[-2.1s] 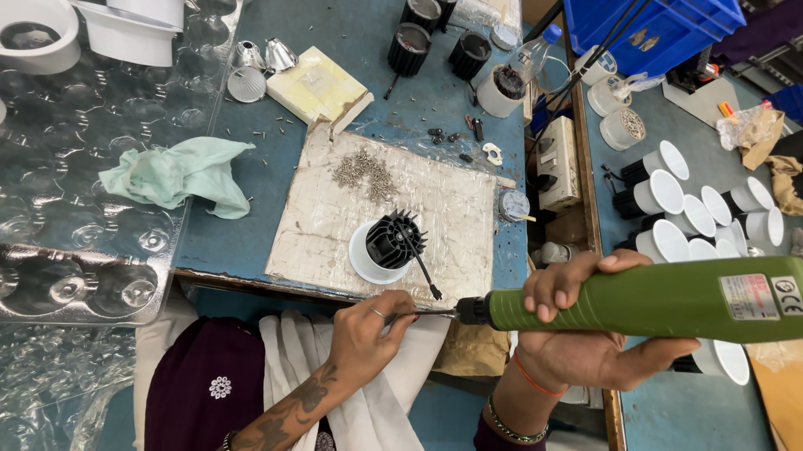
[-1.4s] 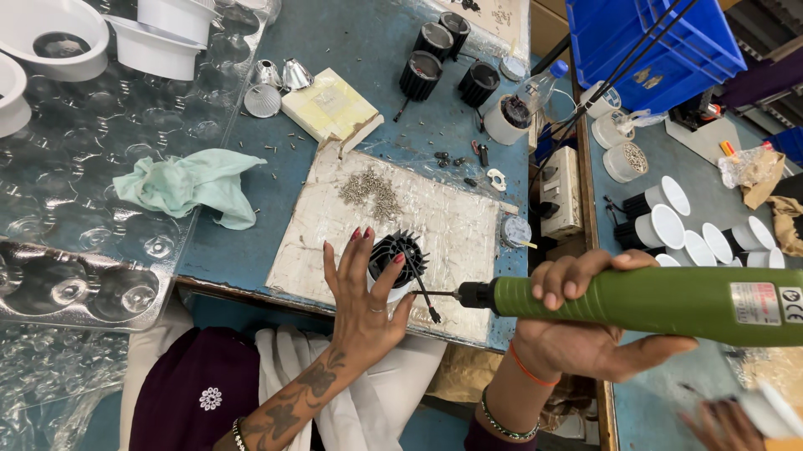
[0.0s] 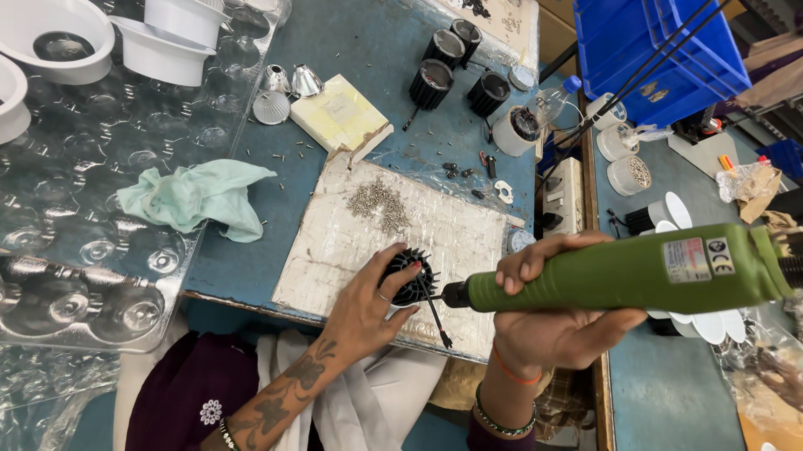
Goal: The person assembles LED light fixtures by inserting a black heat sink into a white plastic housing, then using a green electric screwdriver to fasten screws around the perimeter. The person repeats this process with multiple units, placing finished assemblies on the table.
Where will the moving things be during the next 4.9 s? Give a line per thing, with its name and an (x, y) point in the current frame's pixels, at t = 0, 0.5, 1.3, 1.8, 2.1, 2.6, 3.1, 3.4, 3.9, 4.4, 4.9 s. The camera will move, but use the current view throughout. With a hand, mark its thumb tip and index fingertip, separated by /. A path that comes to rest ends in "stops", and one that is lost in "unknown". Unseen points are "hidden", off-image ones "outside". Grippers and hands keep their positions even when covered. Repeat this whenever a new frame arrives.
green electric screwdriver: (615, 276) (616, 297) (713, 319) (656, 317) (644, 309) (623, 305) (630, 312) (643, 326) (638, 332) (637, 334) (657, 341)
black heat sink with white housing: (405, 278) (411, 281) (400, 284) (410, 282) (419, 287) (419, 281) (422, 274) stops
left hand: (417, 307)/(415, 262) (420, 312)/(422, 265) (393, 319)/(392, 222) (401, 326)/(394, 225) (409, 327)/(420, 249) (407, 316)/(432, 269) (421, 311)/(433, 264) (385, 274)/(391, 228) (364, 209)/(370, 205) (362, 214)/(360, 212) (384, 279)/(387, 289)
right hand: (649, 320)/(571, 249) (644, 343)/(557, 265) outside/(681, 301) (724, 366)/(629, 296) (703, 355)/(609, 289) (672, 351)/(591, 286) (662, 352)/(588, 287) (683, 368)/(599, 298) (676, 377)/(596, 302) (676, 381)/(594, 305) (747, 414)/(650, 309)

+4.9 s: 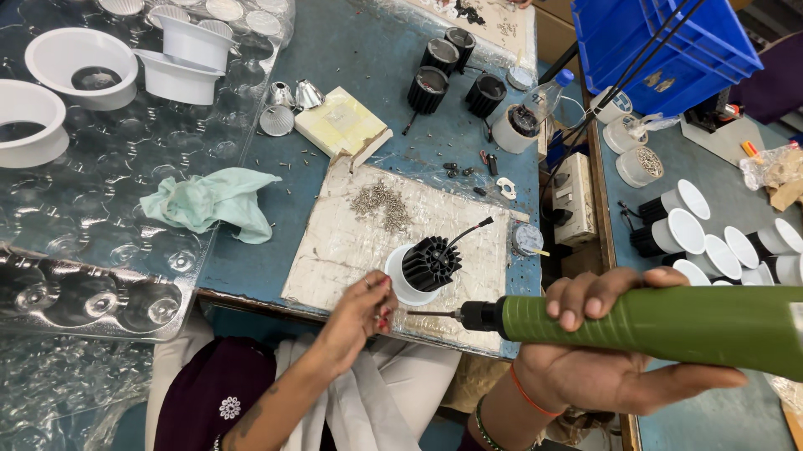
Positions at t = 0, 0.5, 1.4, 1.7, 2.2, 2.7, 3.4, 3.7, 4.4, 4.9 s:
green electric screwdriver: (646, 322) (638, 305) (596, 296) (576, 294) (649, 311) (643, 300) (614, 328) (608, 318) (621, 311) (617, 300)
left hand: (385, 282)/(388, 291) (397, 300)/(398, 308) (404, 323)/(402, 314) (414, 321)/(414, 312) (418, 319)/(422, 309) (410, 301)/(407, 282) (421, 304)/(406, 269) (419, 304)/(410, 268) (422, 309)/(418, 241) (424, 309)/(418, 241)
right hand: (741, 390)/(636, 291) (711, 370)/(615, 275) (704, 364)/(607, 272) (678, 362)/(597, 270) (691, 368)/(615, 278) (662, 357)/(589, 266) (606, 368)/(572, 275) (597, 356)/(565, 265) (608, 351)/(575, 263) (598, 341)/(568, 259)

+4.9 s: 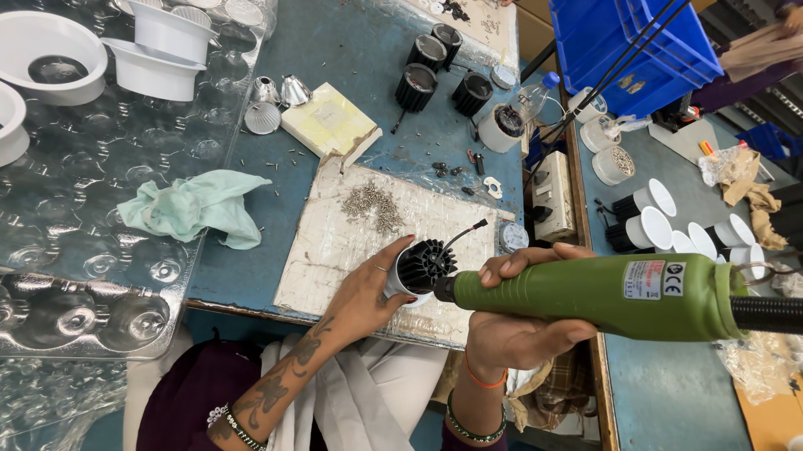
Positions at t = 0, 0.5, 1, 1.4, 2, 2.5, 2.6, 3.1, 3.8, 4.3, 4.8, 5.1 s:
green electric screwdriver: (596, 293) (586, 280) (596, 317) (603, 278) (661, 271) (679, 192) (679, 192) (679, 192) (679, 192) (703, 257) (684, 268) (673, 275)
black heat sink with white housing: (420, 268) (421, 270) (421, 266) (419, 271) (408, 273) (399, 320) (405, 337) (640, 416) (688, 422) outside hidden hidden
left hand: (413, 302)/(409, 235) (418, 307)/(423, 224) (426, 307)/(414, 225) (421, 308)/(414, 229) (415, 300)/(405, 235) (402, 353)/(376, 290) (407, 369)/(399, 313) (393, 315)/(399, 280) (394, 316)/(400, 295) (359, 306)/(363, 294) outside outside
right hand: (590, 330)/(559, 254) (573, 310)/(538, 240) (579, 307)/(530, 240) (602, 300)/(548, 235) (693, 313)/(683, 242) (420, 347)/(414, 303) (426, 357)/(410, 315) (606, 402)/(660, 402) (673, 399)/(731, 419) (689, 362)/(709, 268) (532, 223)/(552, 195) (523, 237)/(546, 208)

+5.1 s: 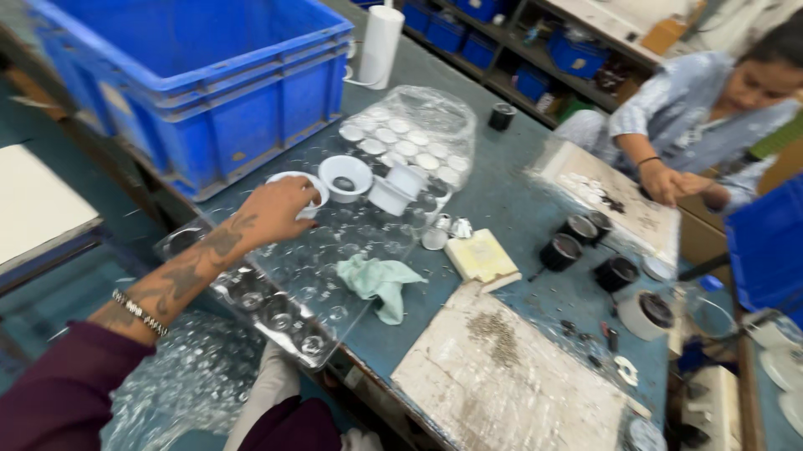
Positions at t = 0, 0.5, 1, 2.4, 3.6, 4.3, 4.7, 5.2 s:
black cylindrical LED heat sink: (560, 252) (560, 252) (560, 252) (460, 378) (473, 373) (461, 374) (463, 389) (462, 387)
silver cone reflector: (434, 238) (434, 238) (434, 238) (434, 238) (455, 230) (534, 426) (511, 406) (471, 388)
left hand: (315, 224)/(317, 202) (367, 235)/(376, 202) (556, 286)/(555, 245) (473, 414)/(479, 341) (475, 404)/(473, 337) (468, 403)/(470, 339) (468, 411)/(479, 349) (469, 416)/(477, 346)
right hand: (657, 420)/(687, 401) outside (559, 423)/(569, 410) (543, 389)/(546, 383) (435, 235)/(453, 213) (521, 431)/(528, 391) (518, 422)/(526, 367) (476, 398)/(472, 355)

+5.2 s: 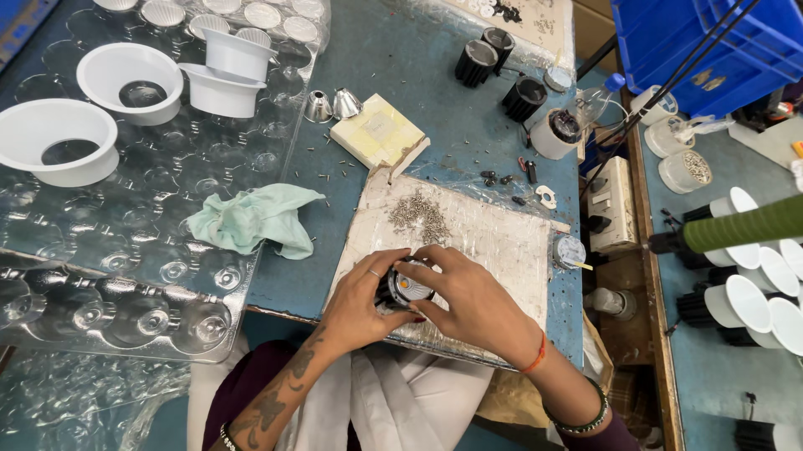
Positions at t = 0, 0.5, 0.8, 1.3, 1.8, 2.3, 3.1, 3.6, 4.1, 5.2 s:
black cylindrical LED heat sink: (404, 286) (407, 297) (402, 308) (407, 305) stops
silver cone reflector: (413, 283) (417, 294) (421, 301) (422, 292) (417, 296) stops
left hand: (416, 318)/(404, 250) (420, 322)/(400, 263) (412, 332)/(404, 273) (415, 333)/(400, 276) (415, 332)/(401, 274) (415, 333)/(400, 276) stops
right hand: (416, 307)/(399, 267) (418, 315)/(407, 274) (432, 329)/(407, 287) (436, 321)/(414, 279) (432, 325)/(409, 289) (431, 325)/(401, 290) (437, 325)/(404, 286) (437, 326)/(404, 293) (435, 327)/(402, 296) (451, 319)/(406, 302)

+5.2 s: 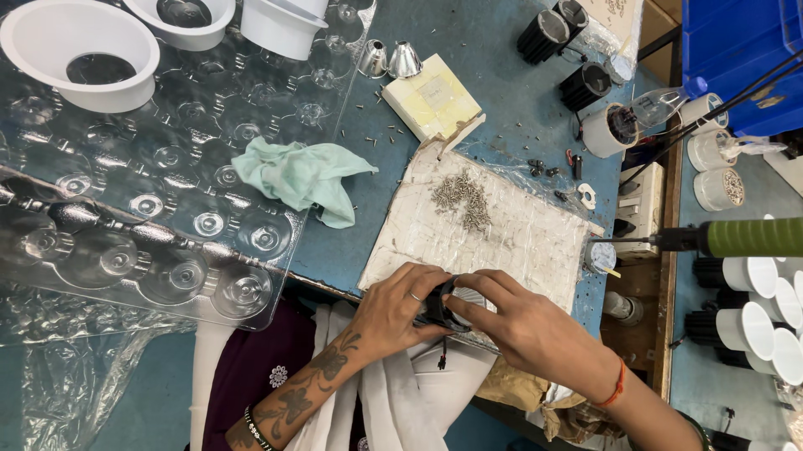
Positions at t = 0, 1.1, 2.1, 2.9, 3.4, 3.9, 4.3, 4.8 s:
right hand: (492, 325)/(450, 299) (486, 331)/(445, 303) (469, 330)/(447, 292) (479, 322)/(449, 296) (505, 324)/(450, 296) (508, 317)/(449, 302) (485, 335)/(462, 308) (475, 328)/(465, 308)

